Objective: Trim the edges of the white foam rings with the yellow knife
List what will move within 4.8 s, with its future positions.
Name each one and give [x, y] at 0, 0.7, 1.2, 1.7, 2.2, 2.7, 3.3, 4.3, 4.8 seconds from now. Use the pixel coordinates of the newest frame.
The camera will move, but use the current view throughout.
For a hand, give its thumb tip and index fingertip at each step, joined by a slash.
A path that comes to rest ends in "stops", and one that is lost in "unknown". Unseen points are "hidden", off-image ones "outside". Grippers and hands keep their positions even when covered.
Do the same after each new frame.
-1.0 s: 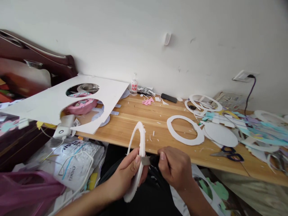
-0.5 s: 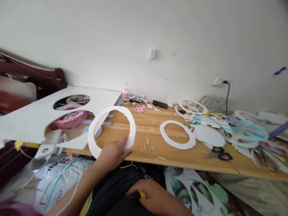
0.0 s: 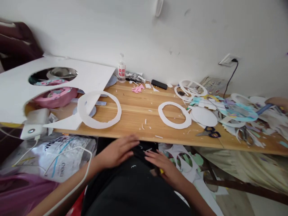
yellow and black utility knife: [158, 172] hidden hidden hidden [140, 149] [120, 140] [119, 139] [120, 140] [122, 137]
left hand: [133, 152]/[141, 142] [137, 143]/[139, 140] unknown
right hand: [155, 168]/[144, 158] [161, 154]/[150, 144] [161, 155]/[152, 141] unknown

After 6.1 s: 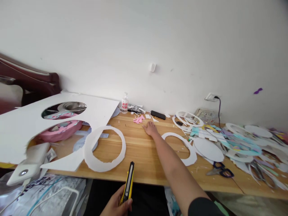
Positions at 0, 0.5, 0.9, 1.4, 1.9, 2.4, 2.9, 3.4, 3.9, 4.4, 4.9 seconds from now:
white foam ring: [105, 149] [105, 149] [105, 149] [105, 147] [140, 137] [143, 136] [138, 136] [139, 135] [139, 135] [139, 134] [140, 132]
white foam ring: [179, 149] [179, 149] [179, 149] [175, 144] [146, 134] [145, 131] [138, 130] [139, 129] [139, 128] [139, 127] [141, 124]
yellow and black utility knife: [127, 185] [130, 185] [139, 162] [159, 128] stops
left hand: [134, 198]/[135, 185] [135, 199]/[134, 183] [139, 171]/[140, 160] [115, 162]/[122, 156] [134, 156]/[138, 149] [139, 151]/[142, 141] [136, 147]/[135, 142] [140, 146]/[141, 139] [139, 145]/[140, 140] [134, 142]/[142, 138] [134, 141]/[143, 135]
right hand: [144, 126]/[146, 123] [156, 171]/[157, 163] [170, 173]/[171, 162] [167, 166]/[166, 155] [143, 151]/[139, 143] [149, 150]/[143, 145] [145, 149]/[142, 144] [141, 149]/[140, 143] [141, 147]/[140, 141] [142, 147]/[140, 139] [147, 138]/[144, 129]

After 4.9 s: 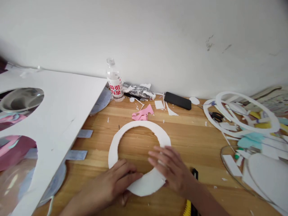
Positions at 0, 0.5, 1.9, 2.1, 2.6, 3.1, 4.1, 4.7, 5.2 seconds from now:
white foam ring: [140, 158] [132, 160] [143, 157] [142, 157] [141, 158] [139, 158] [137, 160] [137, 159] [137, 153]
white foam ring: [140, 158] [127, 148] [144, 160] [144, 160] [143, 160] [140, 159] [137, 161] [137, 161] [136, 155]
left hand: [127, 185]/[145, 175] [91, 180]/[114, 175] [122, 147]/[121, 140] [121, 147]/[120, 141] [119, 144]/[116, 150] [110, 138]/[120, 141] [109, 140]/[121, 142] [106, 141]/[118, 144] [108, 143]/[114, 143]
right hand: [155, 179]/[148, 161] [162, 158]/[172, 135] [163, 149]/[165, 140] [164, 148]/[165, 141] [172, 142]/[163, 148] [169, 144]/[162, 152] [169, 145]/[165, 154] [173, 147]/[157, 146] [164, 197]/[150, 167]

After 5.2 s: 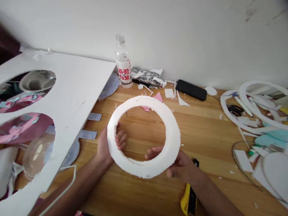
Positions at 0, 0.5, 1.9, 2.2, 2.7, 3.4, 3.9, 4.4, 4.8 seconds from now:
white foam ring: [144, 137] [154, 122] [146, 125] [145, 125] [147, 128] [145, 127] [144, 128] [145, 128] [150, 137]
white foam ring: [144, 138] [154, 124] [146, 126] [146, 126] [148, 129] [146, 128] [145, 129] [147, 130] [151, 138]
left hand: [115, 126]/[121, 126] [119, 140]/[138, 131] [135, 160]/[138, 145] [135, 161]/[136, 146] [134, 164]/[136, 146] [137, 172]/[141, 153] [137, 174]/[142, 155] [137, 171]/[139, 154] [132, 170]/[137, 155]
right hand: [168, 178]/[156, 151] [179, 154]/[171, 142] [171, 149]/[163, 142] [171, 151]/[163, 143] [184, 141]/[168, 142] [186, 132]/[171, 144] [185, 132]/[169, 144] [185, 133]/[170, 139] [193, 131]/[182, 141]

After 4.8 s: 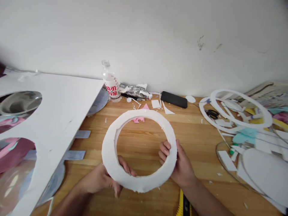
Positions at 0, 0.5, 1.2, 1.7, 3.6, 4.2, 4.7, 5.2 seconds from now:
white foam ring: [139, 150] [135, 144] [136, 147] [136, 155] [90, 147] [79, 139] [116, 144] [149, 149]
white foam ring: [140, 151] [136, 145] [137, 148] [139, 154] [124, 133] stops
yellow and black utility knife: [184, 203] [184, 203] [184, 203] hidden [153, 141] [126, 163] [126, 144] [138, 133]
left hand: [123, 189]/[128, 172] [104, 165]/[117, 155] [98, 153]/[112, 149] [101, 137]/[111, 132] [113, 133]/[115, 136] [114, 133]/[118, 142] [119, 133]/[121, 144] [114, 132]/[120, 140]
right hand: [177, 140]/[169, 150] [171, 142]/[163, 148] [170, 150]/[158, 147] [169, 151]/[159, 154] [151, 145]/[150, 127] [144, 167]/[127, 152] [142, 151]/[132, 135] [147, 131]/[147, 142]

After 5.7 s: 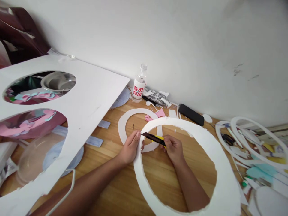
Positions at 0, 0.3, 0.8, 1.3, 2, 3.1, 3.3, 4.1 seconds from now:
white foam ring: [184, 171] [182, 167] [180, 165] [177, 165] [179, 169] [173, 165] stops
right hand: [164, 137]/[161, 145] [164, 137]/[161, 143] [165, 139]/[161, 140] [166, 138]/[163, 141] [164, 137]/[165, 147] stops

